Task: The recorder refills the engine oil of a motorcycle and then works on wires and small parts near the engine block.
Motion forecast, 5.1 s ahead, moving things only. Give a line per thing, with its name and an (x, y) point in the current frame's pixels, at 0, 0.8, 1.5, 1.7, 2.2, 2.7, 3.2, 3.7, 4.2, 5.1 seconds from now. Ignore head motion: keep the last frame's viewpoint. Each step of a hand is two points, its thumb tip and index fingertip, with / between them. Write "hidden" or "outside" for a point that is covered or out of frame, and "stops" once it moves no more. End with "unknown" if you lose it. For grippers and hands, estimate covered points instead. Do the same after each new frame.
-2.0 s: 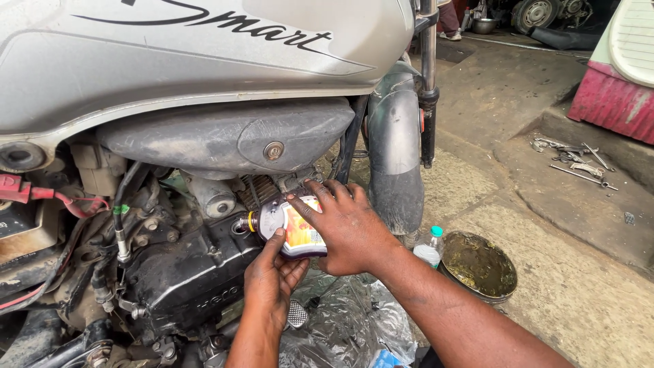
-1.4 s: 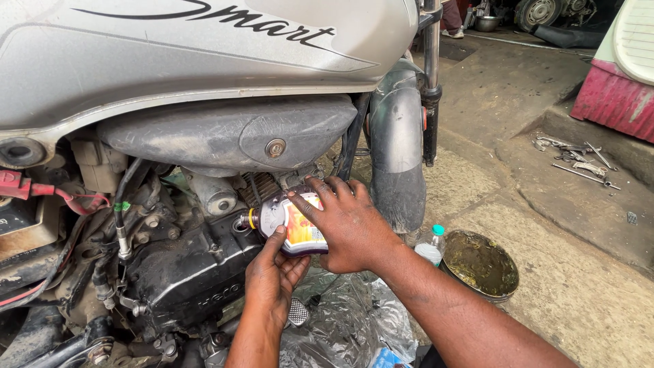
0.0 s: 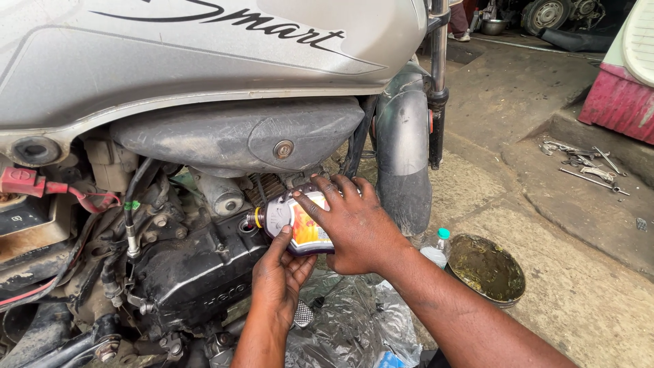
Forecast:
right hand: (330, 253)/(297, 190) (331, 252)/(295, 192) (337, 251)/(295, 193) (337, 252)/(294, 194) (333, 251)/(292, 194) (336, 250)/(293, 194) (336, 251)/(292, 195) (332, 249)/(290, 194) (337, 249)/(285, 194) (334, 249)/(284, 202)

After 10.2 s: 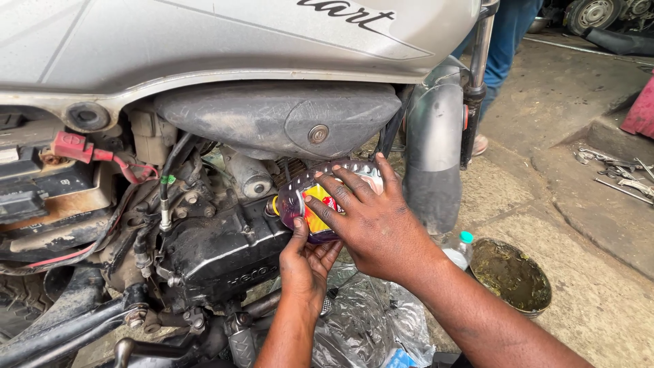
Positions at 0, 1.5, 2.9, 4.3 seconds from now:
left hand: (294, 220)/(319, 216) (288, 220)/(317, 213) (298, 220)/(318, 212) (271, 223)/(313, 212)
right hand: (356, 247)/(306, 197) (351, 226)/(377, 149) (353, 234)/(355, 156) (359, 215)/(318, 152)

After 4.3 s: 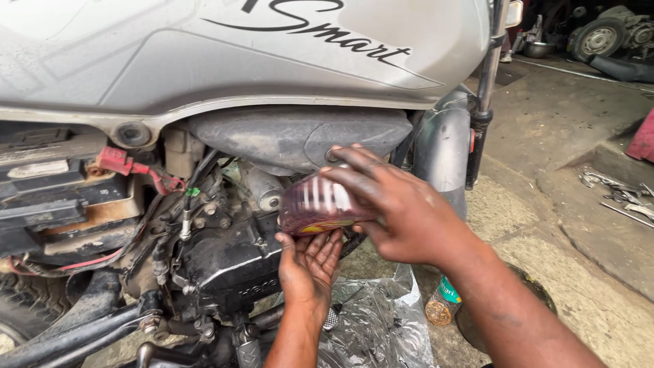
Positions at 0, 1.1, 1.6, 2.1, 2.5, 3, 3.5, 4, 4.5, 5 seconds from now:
left hand: (276, 234)/(316, 224) (270, 229)/(311, 223) (269, 230)/(303, 216) (271, 232)/(295, 218) (273, 231)/(310, 219) stops
right hand: (360, 228)/(323, 168) (364, 216)/(339, 141) (341, 230)/(332, 134) (343, 230)/(333, 136) (343, 227)/(331, 138) (341, 232)/(325, 145) (340, 229)/(323, 143) stops

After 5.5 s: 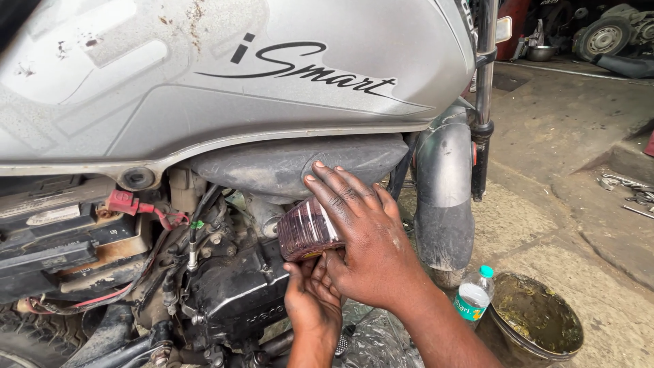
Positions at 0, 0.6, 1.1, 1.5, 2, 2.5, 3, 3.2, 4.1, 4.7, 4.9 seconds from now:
left hand: (284, 263)/(319, 248) (271, 256)/(317, 240) (275, 252)/(319, 235) (277, 253)/(320, 237) (278, 257)/(321, 241) (283, 255)/(320, 250) (300, 270)/(323, 258) (291, 267)/(328, 254) (308, 270)/(327, 261) stops
right hand: (334, 260)/(310, 175) (338, 260)/(307, 183) (337, 261)/(312, 180) (340, 262)/(314, 181) (341, 263)/(314, 184) (348, 258)/(310, 182) (333, 272)/(309, 188) (334, 269)/(310, 190) (333, 265)/(297, 187) (332, 269)/(295, 189) (330, 267)/(293, 192)

